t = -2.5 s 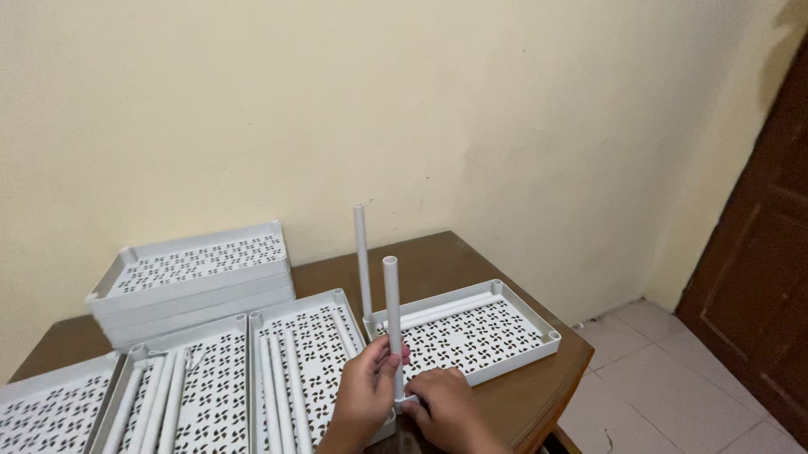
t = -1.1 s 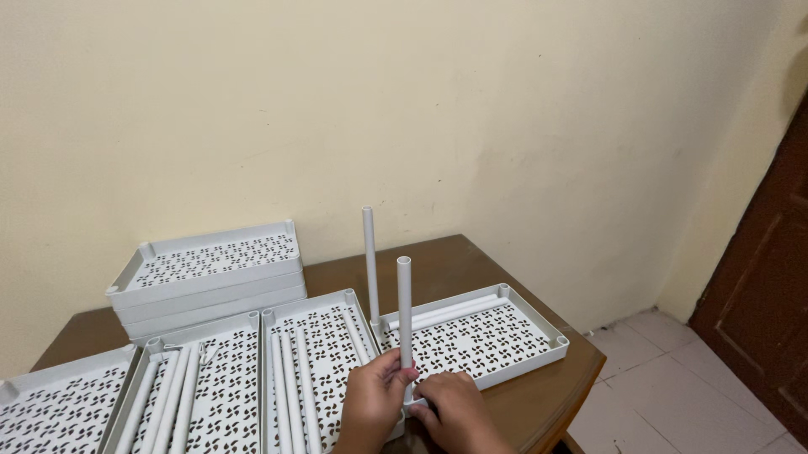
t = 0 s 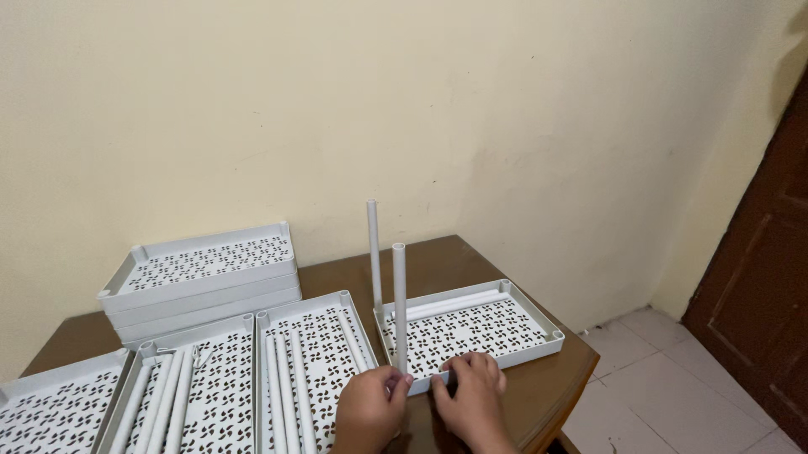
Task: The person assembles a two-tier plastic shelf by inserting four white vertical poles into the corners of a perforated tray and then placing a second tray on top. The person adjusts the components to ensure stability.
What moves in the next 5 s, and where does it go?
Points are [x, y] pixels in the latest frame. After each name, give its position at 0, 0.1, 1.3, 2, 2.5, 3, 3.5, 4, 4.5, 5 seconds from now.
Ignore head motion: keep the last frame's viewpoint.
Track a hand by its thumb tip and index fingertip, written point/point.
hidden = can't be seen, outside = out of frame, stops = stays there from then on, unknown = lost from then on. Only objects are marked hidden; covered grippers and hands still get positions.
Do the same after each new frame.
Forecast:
white perforated tray: [467, 337] [469, 335] [463, 328] [450, 327] [430, 329] stops
white plastic pole: [400, 315] [352, 242] stops
white plastic pole: [452, 306] [452, 306] [452, 306] [452, 306] [452, 306] [452, 306] [452, 306] [443, 325] [390, 306] [371, 313]
left hand: [411, 378]/[404, 382] [414, 387]/[407, 372] [431, 420]/[420, 375] [432, 425]/[420, 379] [425, 415]/[422, 375] [426, 410]/[418, 373] [415, 405]/[412, 390] [417, 403]/[409, 387] [399, 359]/[396, 344] [393, 353]/[396, 337]
right hand: [435, 379]/[446, 368] [433, 380]/[444, 362] [471, 371]/[475, 350] [475, 383]/[480, 373] [445, 395]/[437, 372] [445, 389]/[446, 385] [425, 386]/[429, 374] [454, 363]/[458, 347] [404, 362]/[401, 339] [400, 381]/[394, 359]

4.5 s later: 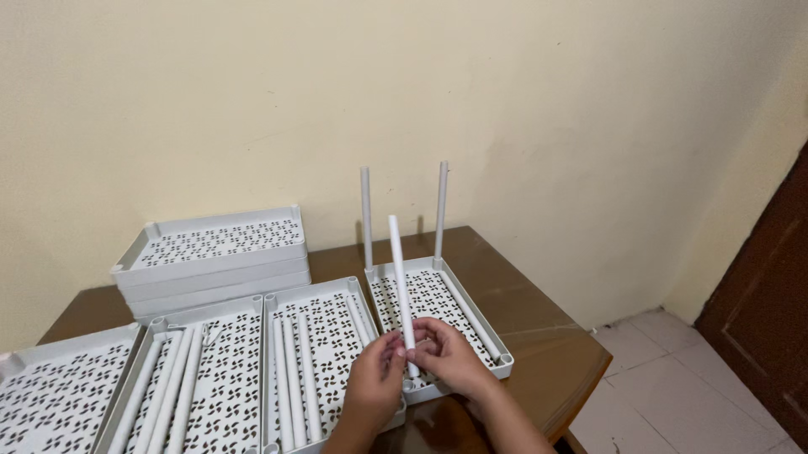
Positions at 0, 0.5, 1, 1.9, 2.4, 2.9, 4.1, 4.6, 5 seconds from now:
white plastic pole: [403, 293] [385, 298] [400, 302] [405, 310] [409, 312] stops
left hand: [404, 350]/[402, 335] [399, 343]/[402, 327] [406, 352]/[407, 333] [408, 354]/[411, 339] [408, 353]/[413, 342] [412, 355]/[412, 339] [411, 357]/[416, 343] [413, 358]/[407, 342] [407, 354]/[415, 346]
right hand: [409, 354]/[407, 330] [404, 372]/[399, 350] [404, 374]/[400, 356] [405, 378]/[403, 367] [400, 385]/[407, 365] [403, 383]/[405, 365] [401, 387]/[407, 367] [404, 385]/[405, 367] [401, 391]/[404, 360]

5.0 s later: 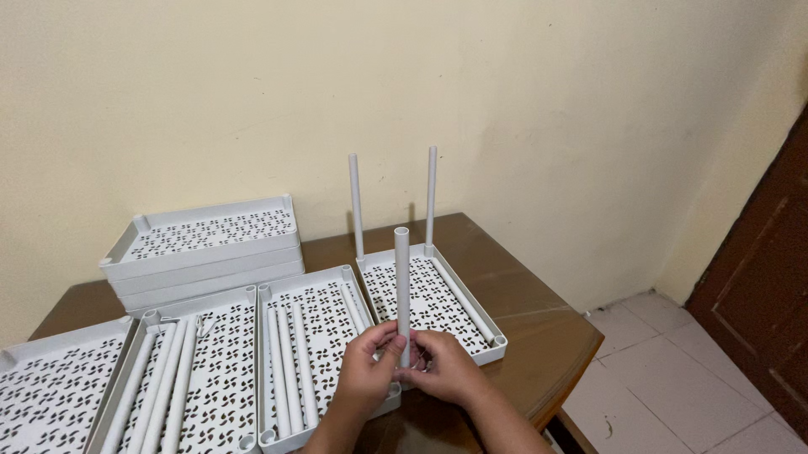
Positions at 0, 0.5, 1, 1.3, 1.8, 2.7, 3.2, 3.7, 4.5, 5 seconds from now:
left hand: [403, 339]/[411, 331] [407, 341]/[407, 328] [410, 344]/[403, 331] [403, 330]/[416, 316] [429, 258]/[420, 278] [414, 243]/[420, 283] [435, 257]/[427, 286] [427, 298]/[412, 328] [413, 292]/[422, 321] [432, 311]/[420, 328]
right hand: [398, 376]/[400, 345] [400, 374]/[403, 356] [402, 374]/[399, 357] [405, 382]/[401, 359] [407, 383]/[402, 366] [407, 381]/[402, 357] [407, 385]/[400, 359] [407, 386]/[405, 363] [409, 387]/[408, 369] [409, 385]/[412, 368]

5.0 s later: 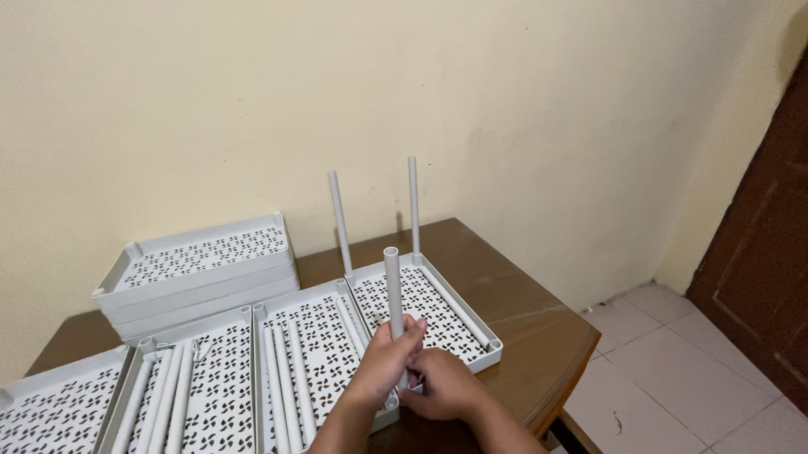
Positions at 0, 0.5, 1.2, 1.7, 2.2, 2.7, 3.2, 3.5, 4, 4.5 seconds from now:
white perforated tray: [420, 314] [419, 315] [425, 319] [439, 327] [429, 320] [420, 316] [427, 313] [452, 325] [444, 322] [437, 323]
left hand: [422, 321]/[411, 340] [418, 319]/[418, 338] [403, 307]/[406, 348] [398, 307]/[407, 347] [410, 316]/[414, 342] [427, 337]/[418, 349] [416, 310]/[419, 345] [412, 307]/[422, 341] [409, 312]/[422, 345] [410, 327]/[414, 348]
right hand: [404, 398]/[406, 380] [408, 404]/[409, 390] [402, 401]/[411, 393] [403, 399]/[405, 397] [405, 406]/[412, 395] [424, 405]/[423, 380] [417, 401]/[424, 381] [416, 398]/[433, 395] [411, 403]/[425, 396] [406, 401]/[414, 383]

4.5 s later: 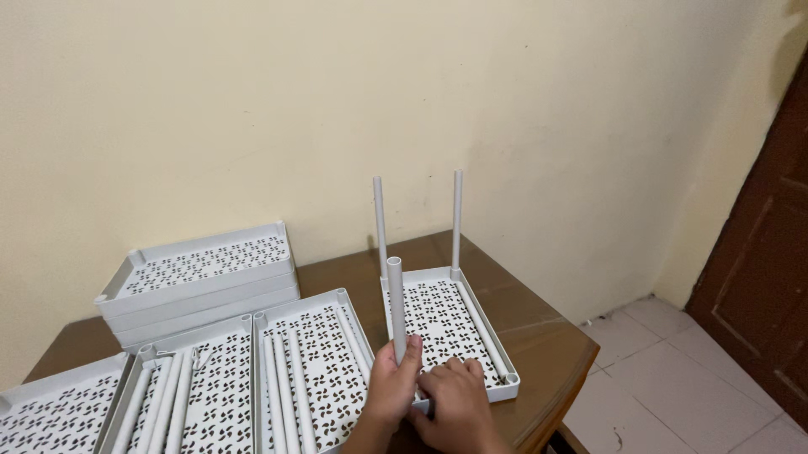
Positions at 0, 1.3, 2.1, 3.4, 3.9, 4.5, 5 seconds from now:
white perforated tray: [443, 333] [433, 319] [456, 336] [431, 326] [431, 326] [457, 338] [458, 340]
white plastic pole: [399, 328] [417, 313] [398, 321] [425, 323] [422, 321] [404, 327] [402, 331]
left hand: [415, 337]/[419, 358] [435, 299]/[428, 330] [407, 304]/[421, 333] [448, 339]/[428, 353] [442, 317]/[434, 347] [415, 317]/[426, 356] [415, 320]/[424, 358]
right hand: [412, 412]/[420, 394] [432, 396]/[448, 384] [418, 404]/[429, 387] [435, 411]/[429, 382] [430, 408]/[432, 384] [418, 415]/[435, 396] [417, 420]/[432, 397]

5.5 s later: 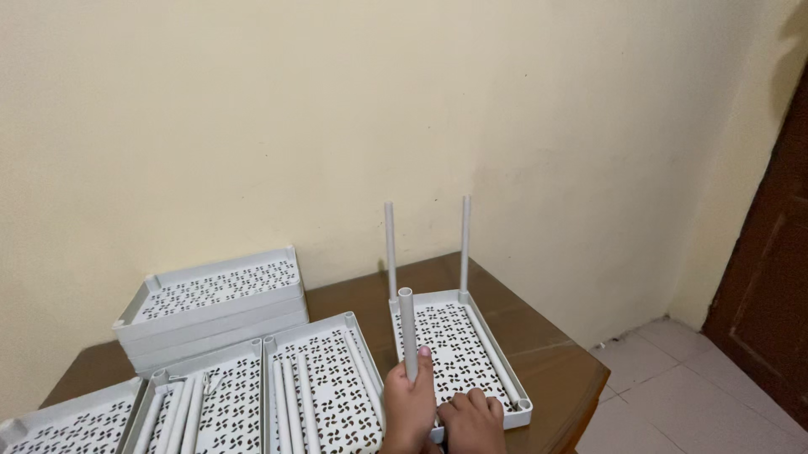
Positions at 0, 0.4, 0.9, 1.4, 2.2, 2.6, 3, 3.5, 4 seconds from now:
white perforated tray: [452, 356] [436, 349] [430, 340] [429, 340] [448, 344] [464, 354] [461, 353] [455, 353] [448, 356]
white plastic pole: [410, 356] [418, 351] [424, 339] [425, 337] [420, 341] [417, 346] [416, 352] [415, 350] [423, 359]
left hand: [425, 350]/[432, 383] [436, 351]/[439, 380] [448, 360]/[442, 371] [445, 340]/[433, 372] [431, 339]/[440, 369] [426, 343]/[437, 369] [430, 349]/[437, 377] [425, 364]/[426, 379] [409, 363]/[430, 399]
right hand: [430, 445]/[442, 417] [432, 440]/[451, 421] [435, 425]/[445, 402] [435, 421]/[441, 397] [438, 423]/[452, 410] [435, 428]/[447, 412] [434, 431]/[443, 413] [425, 437]/[438, 414] [424, 441]/[434, 420]

